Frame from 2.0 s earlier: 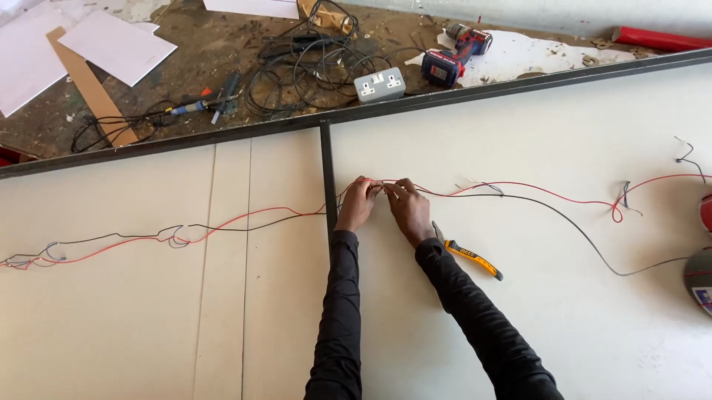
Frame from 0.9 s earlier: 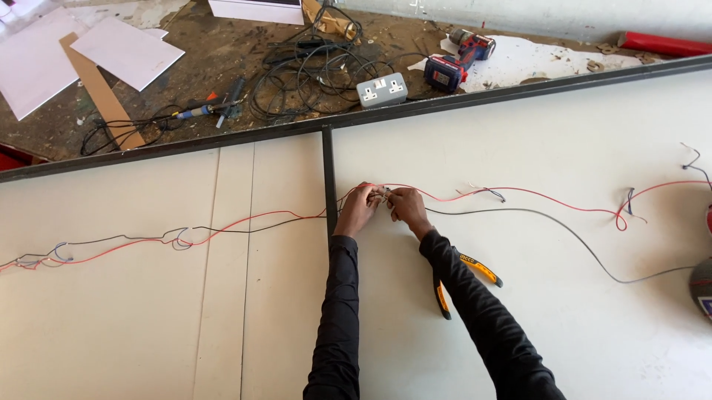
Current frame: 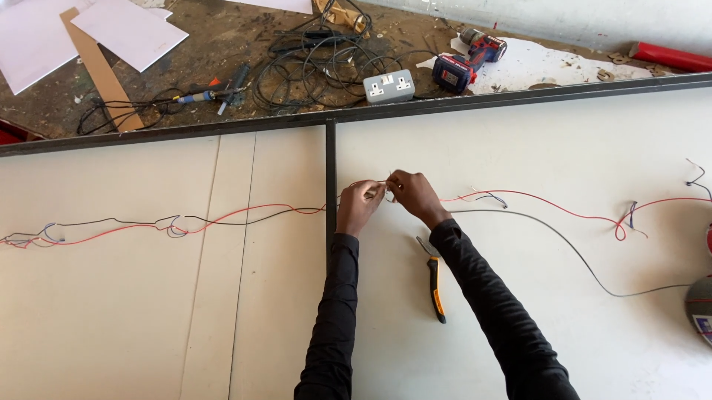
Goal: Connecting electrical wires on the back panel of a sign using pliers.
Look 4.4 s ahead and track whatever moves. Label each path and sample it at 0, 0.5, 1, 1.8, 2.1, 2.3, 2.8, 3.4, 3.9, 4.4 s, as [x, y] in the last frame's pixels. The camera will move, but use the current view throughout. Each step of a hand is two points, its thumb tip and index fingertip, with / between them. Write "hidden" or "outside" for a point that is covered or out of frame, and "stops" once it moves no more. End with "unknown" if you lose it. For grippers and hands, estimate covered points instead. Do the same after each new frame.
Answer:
long red wire: [382, 182] [387, 192] [384, 187] [393, 189] [398, 193] [392, 191] [386, 195] [392, 192] [393, 199] [388, 193]
long black wire: [385, 200] [387, 206] [383, 211] [395, 212] stops
small LED with short leads: [387, 192] [390, 197] [389, 198] [392, 192] [391, 197] [390, 201] [390, 199] [391, 197] [390, 209] [390, 200]
right hand: [388, 183]/[388, 184] [394, 187]/[388, 184] [388, 186]/[383, 184] [396, 185]/[395, 184] [402, 181]/[405, 180] [394, 206]/[395, 205] [386, 196]/[387, 197] [397, 190]/[393, 191] [391, 211]/[396, 202] [391, 192]/[391, 194]

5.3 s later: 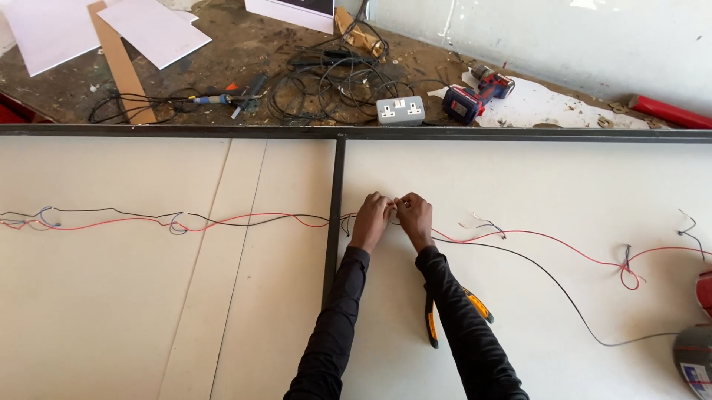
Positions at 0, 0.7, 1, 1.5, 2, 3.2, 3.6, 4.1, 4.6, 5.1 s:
right hand: [395, 200]/[396, 206] [399, 212]/[395, 209] [390, 207]/[390, 208] [411, 198]/[409, 193] [395, 191]/[394, 194] [395, 203]/[395, 197] [400, 201]/[393, 202] [389, 198]/[389, 196] [390, 191]/[396, 193] [392, 201]/[391, 203]

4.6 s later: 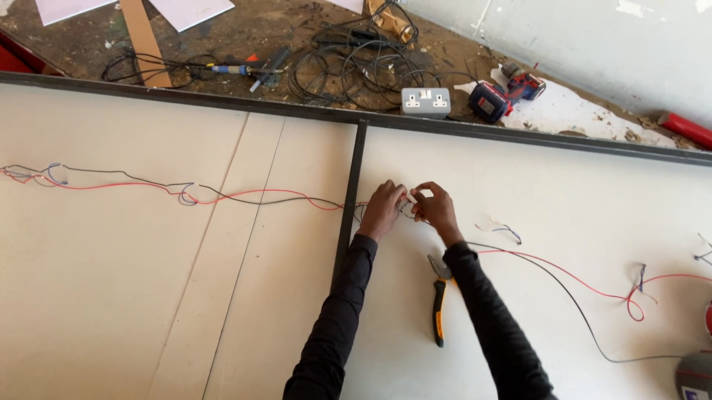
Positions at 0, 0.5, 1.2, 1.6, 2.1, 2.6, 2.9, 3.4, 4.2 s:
long red wire: [408, 199] [406, 200] [408, 203] [406, 203] [406, 199] [407, 205] [404, 201] [412, 207] [494, 245]
long black wire: [404, 216] [403, 215] [404, 215] [406, 216] [407, 216] [403, 216] [403, 218] [410, 219] [494, 247]
small LED with short leads: [404, 207] [403, 207] [404, 208] [405, 209] [404, 207] [403, 212] [402, 211] [405, 206] [418, 213]
left hand: [402, 201]/[403, 198] [398, 205]/[403, 200] [402, 201]/[406, 200] [400, 207]/[403, 203] [399, 206]/[403, 203] [393, 209]/[406, 203] [391, 210]/[402, 203] [407, 206]/[407, 205] [488, 249]/[482, 245]
right hand: [409, 189]/[414, 192] [408, 200]/[407, 201] [413, 211]/[412, 205] [414, 211]/[420, 209] [412, 205]/[407, 199] [411, 208]/[407, 209] [402, 204]/[409, 205] [426, 205]/[420, 213] [503, 258]/[511, 245]

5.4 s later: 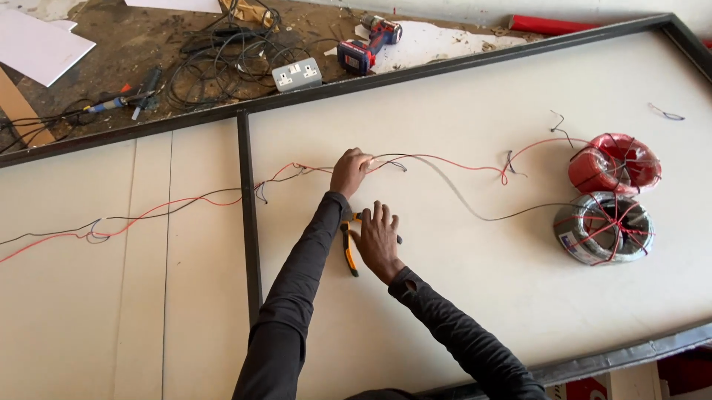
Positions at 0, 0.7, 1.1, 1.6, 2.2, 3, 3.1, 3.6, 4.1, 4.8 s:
orange and black pliers: [353, 233] [377, 217] [391, 201] [389, 210] [388, 191] [391, 165] [389, 164] [385, 162] [410, 198] [381, 181]
long red wire: [370, 167] [367, 167] [373, 164] [375, 166] [373, 163] [364, 165] [361, 170] stops
left hand: [370, 163]/[375, 158] [372, 157]/[372, 157] [368, 161]/[368, 159] [374, 165]/[369, 165] [374, 161]/[371, 164] [345, 164]/[353, 155] [346, 167]/[352, 156] [342, 169]/[349, 165] [359, 175]/[357, 173] [365, 172]/[360, 176]
right hand: [349, 236]/[366, 219] [374, 214]/[378, 223] [383, 203]/[387, 202] [375, 212]/[376, 211] [375, 186]/[379, 191] [395, 172]/[401, 170] [390, 166]/[400, 163] [388, 164]/[397, 165] [409, 201]/[412, 206] [379, 190]/[386, 187]

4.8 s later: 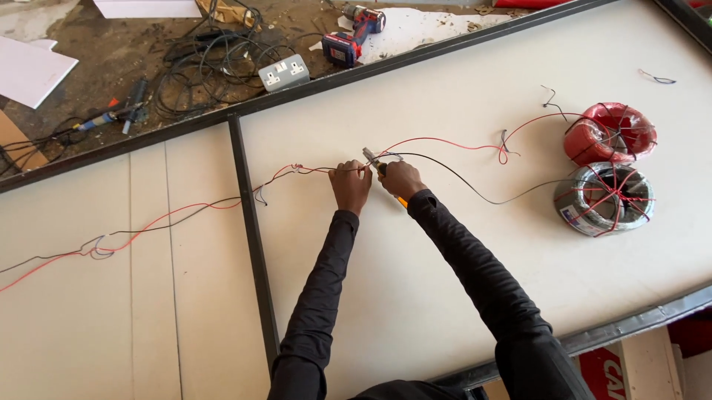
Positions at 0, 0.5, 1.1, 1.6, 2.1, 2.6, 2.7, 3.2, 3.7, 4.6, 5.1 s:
orange and black pliers: [385, 174] [382, 167] [380, 154] [408, 200] [407, 214] stops
long red wire: [365, 166] [366, 164] [365, 161] [368, 168] [362, 167] [344, 179] [361, 186] [360, 142] [364, 175] [362, 156] [365, 157]
long black wire: [372, 160] [369, 165] [367, 165] [363, 176] [360, 181] [369, 195] [369, 195] [369, 195] [369, 185] [371, 161] [367, 174]
small LED with short leads: [389, 159] [389, 159] [389, 159] [389, 159] [389, 159] [388, 164] [390, 168] [389, 161] [391, 164] [380, 174] [362, 168]
left hand: [368, 167]/[363, 171] [338, 161]/[352, 153] [342, 167]/[345, 150] [342, 165]/[357, 163] [357, 166]/[352, 164] [342, 190]/[340, 182] [359, 185]/[356, 175] [355, 151]/[358, 145] [372, 197]/[366, 187] [369, 166]/[373, 162] [374, 170]/[376, 173]
right hand: [383, 184]/[390, 180] [386, 178]/[392, 174] [388, 153]/[394, 154] [400, 198]/[417, 199] [382, 149]/[382, 148] [387, 170]/[392, 167] [389, 173]/[393, 169] [388, 162]/[394, 173] [389, 166]/[392, 160] [383, 180]/[386, 178] [373, 169]/[372, 169]

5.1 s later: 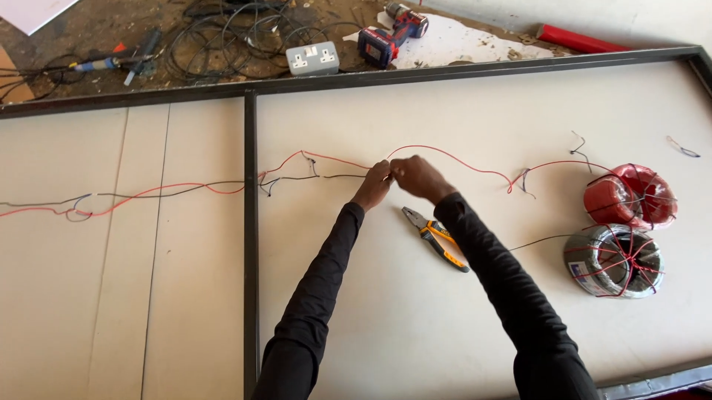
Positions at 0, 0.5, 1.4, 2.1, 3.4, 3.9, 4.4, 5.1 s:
long black wire: [388, 177] [396, 173] [395, 174] [402, 169] [403, 171] [400, 176] stops
right hand: [396, 173]/[394, 173] [399, 166]/[399, 165] [398, 168]/[397, 168] [403, 178]/[406, 170] [405, 178]/[408, 174] [400, 169]/[397, 169] [407, 165]/[407, 155] [401, 183]/[397, 180]

